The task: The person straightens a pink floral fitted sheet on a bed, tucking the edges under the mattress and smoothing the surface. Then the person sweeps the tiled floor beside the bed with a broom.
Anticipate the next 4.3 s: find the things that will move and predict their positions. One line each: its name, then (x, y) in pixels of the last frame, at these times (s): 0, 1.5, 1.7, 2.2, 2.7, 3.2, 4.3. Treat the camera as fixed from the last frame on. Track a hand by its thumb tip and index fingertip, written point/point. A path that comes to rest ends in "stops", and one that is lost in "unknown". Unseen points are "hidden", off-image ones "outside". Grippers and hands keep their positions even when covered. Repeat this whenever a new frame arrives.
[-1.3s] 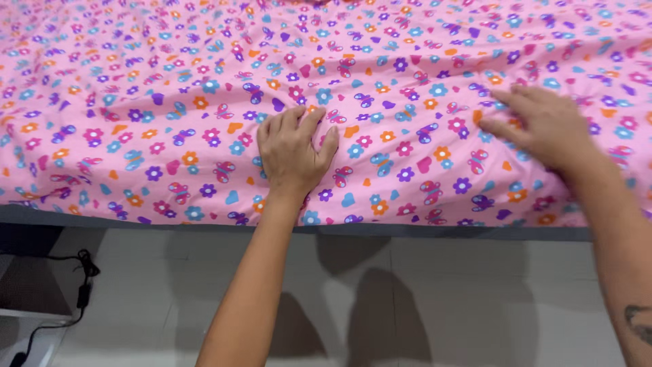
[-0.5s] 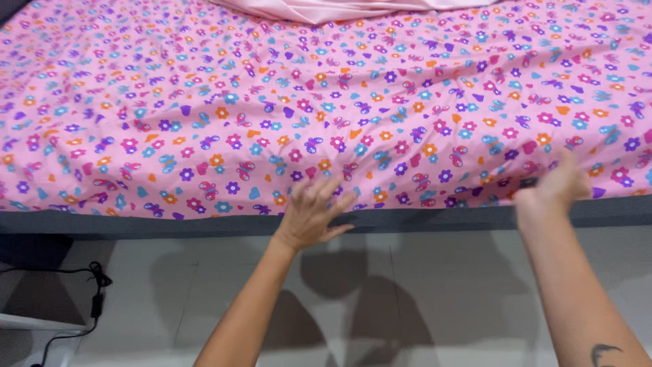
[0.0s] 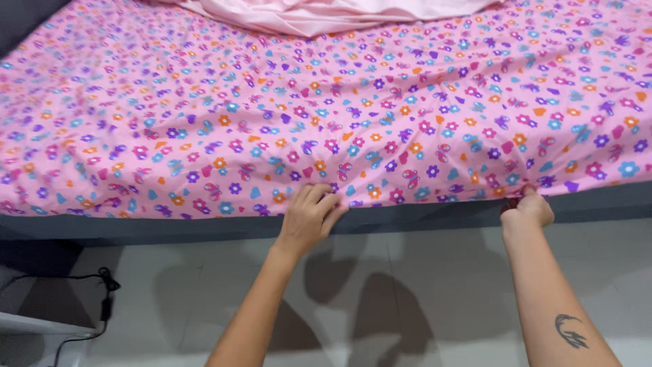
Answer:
pink floral fitted sheet with mattress: (351, 87) (344, 85) (344, 83) (354, 85) (347, 88) (344, 80) (353, 64)
left hand: (344, 206)/(336, 198) (277, 159)/(292, 166) (288, 160)/(291, 162) (298, 165)/(301, 161) (316, 188)/(341, 179) (360, 173)/(381, 175) (375, 142)/(382, 139)
right hand: (530, 184)/(532, 184) (543, 137)/(501, 138) (536, 130)/(492, 134) (518, 131)/(496, 125) (507, 123)/(503, 123) (516, 104)/(512, 103) (476, 120)/(450, 121)

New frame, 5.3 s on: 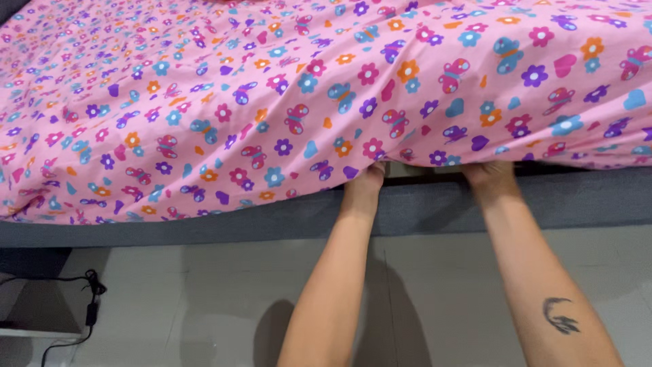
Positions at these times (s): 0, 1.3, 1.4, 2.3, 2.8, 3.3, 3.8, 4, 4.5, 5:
pink floral fitted sheet with mattress: (316, 56) (294, 50) (296, 54) (314, 36) (316, 47) (321, 47) (329, 48) (320, 46) (308, 37) (322, 42)
left hand: (352, 134)/(357, 123) (294, 129)/(312, 114) (291, 128)/(308, 113) (302, 116)/(322, 102) (307, 134)/(329, 120) (305, 124)/(326, 110) (311, 125)/(333, 110) (309, 127)/(330, 111) (168, 152)/(186, 125) (172, 136)/(195, 112)
right hand: (474, 108)/(468, 82) (468, 91)/(455, 65) (466, 92)/(452, 66) (473, 82)/(451, 59) (479, 51)/(450, 28) (477, 100)/(446, 80) (401, 143)/(371, 126) (400, 137)/(367, 121) (406, 128)/(374, 112) (426, 127)/(395, 105)

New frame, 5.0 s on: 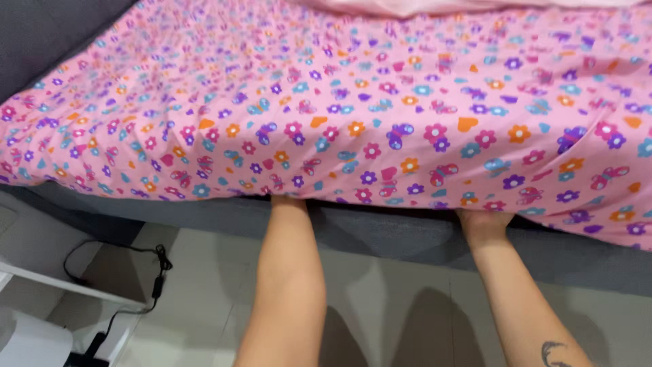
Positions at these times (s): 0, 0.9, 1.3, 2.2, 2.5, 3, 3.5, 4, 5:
pink floral fitted sheet with mattress: (433, 76) (434, 82) (444, 69) (447, 75) (454, 77) (467, 81) (470, 77) (377, 64) (437, 81)
left hand: (265, 140)/(287, 120) (301, 182)/(325, 155) (337, 175)/(342, 166) (364, 160)/(340, 156) (366, 151)/(347, 151) (357, 143)/(364, 134) (357, 149)/(362, 142) (297, 144)/(292, 131) (506, 157)/(490, 114)
right hand: (526, 174)/(493, 146) (512, 181)/(478, 149) (519, 184)/(482, 148) (513, 175)/(476, 147) (510, 174)/(477, 148) (519, 181)/(487, 150) (539, 186)/(512, 152) (563, 170)/(521, 165) outside

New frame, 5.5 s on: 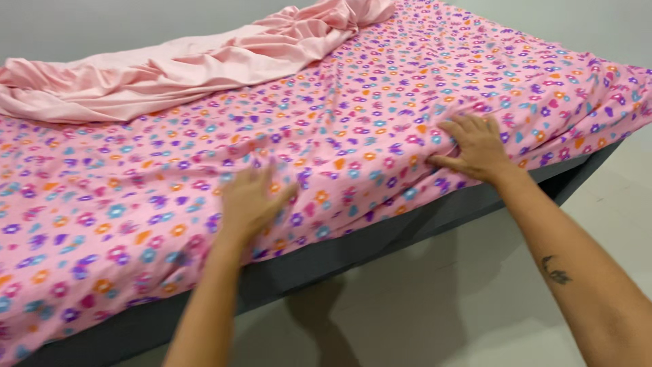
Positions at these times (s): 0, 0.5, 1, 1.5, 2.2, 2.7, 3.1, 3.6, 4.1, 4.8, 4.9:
pink floral fitted sheet with mattress: (194, 158) (274, 138) (292, 131) (324, 108) (408, 84) (459, 68) (456, 73) (468, 61) (426, 77) (413, 74) (419, 71)
left hand: (292, 196)/(286, 168) (436, 160)/(412, 129) (440, 128)/(417, 116) (448, 121)/(435, 105) (522, 107)/(491, 89) (624, 102)/(598, 66) (594, 97)/(568, 71) (596, 107)/(576, 76) (570, 119)/(570, 81) (566, 114)/(578, 83) (561, 110)/(575, 86)
right hand: (432, 162)/(442, 126) (450, 128)/(452, 109) (463, 134)/(464, 113) (479, 132)/(475, 109) outside outside outside outside (600, 113)/(613, 90) (584, 113)/(601, 78) (587, 111)/(603, 79)

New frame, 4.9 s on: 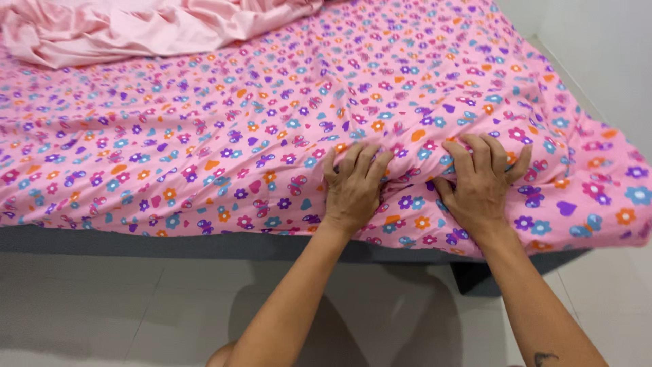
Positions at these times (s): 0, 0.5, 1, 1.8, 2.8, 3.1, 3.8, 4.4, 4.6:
pink floral fitted sheet with mattress: (163, 112) (174, 125) (155, 112) (152, 113) (151, 122) (161, 129) (179, 118) (175, 108) (175, 112)
left hand: (379, 175)/(388, 152) (371, 159)/(378, 150) (362, 124)/(370, 116) (393, 210)/(398, 207) (386, 118)/(400, 104) (387, 125)/(403, 110) (372, 152)/(391, 137) stops
right hand: (434, 179)/(446, 148) (427, 180)/(428, 160) (446, 157)/(468, 128) (419, 151)/(414, 85) (440, 187)/(431, 128) (437, 187)/(424, 138) (492, 211)/(533, 179) (521, 102)/(515, 93) (486, 106)/(475, 99)

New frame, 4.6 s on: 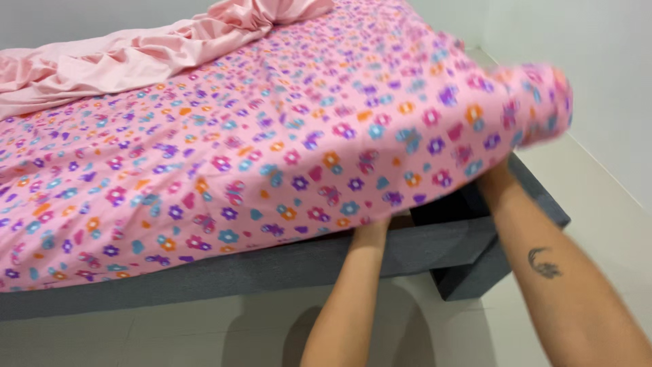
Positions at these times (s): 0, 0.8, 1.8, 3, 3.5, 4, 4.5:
pink floral fitted sheet with mattress: (143, 148) (109, 165) (136, 169) (138, 159) (127, 166) (100, 164) (112, 180)
left hand: (346, 172)/(368, 151) (272, 222)/(302, 192) (407, 213)/(407, 208) (403, 200)/(410, 195) (386, 176)/(362, 124) (370, 209)/(354, 167) (274, 201)/(247, 179)
right hand: (462, 115)/(451, 109) (470, 120)/(445, 106) (495, 169)/(464, 150) (490, 181)/(466, 182) (415, 145)/(432, 107) (428, 153)/(437, 130) (393, 169)/(391, 146)

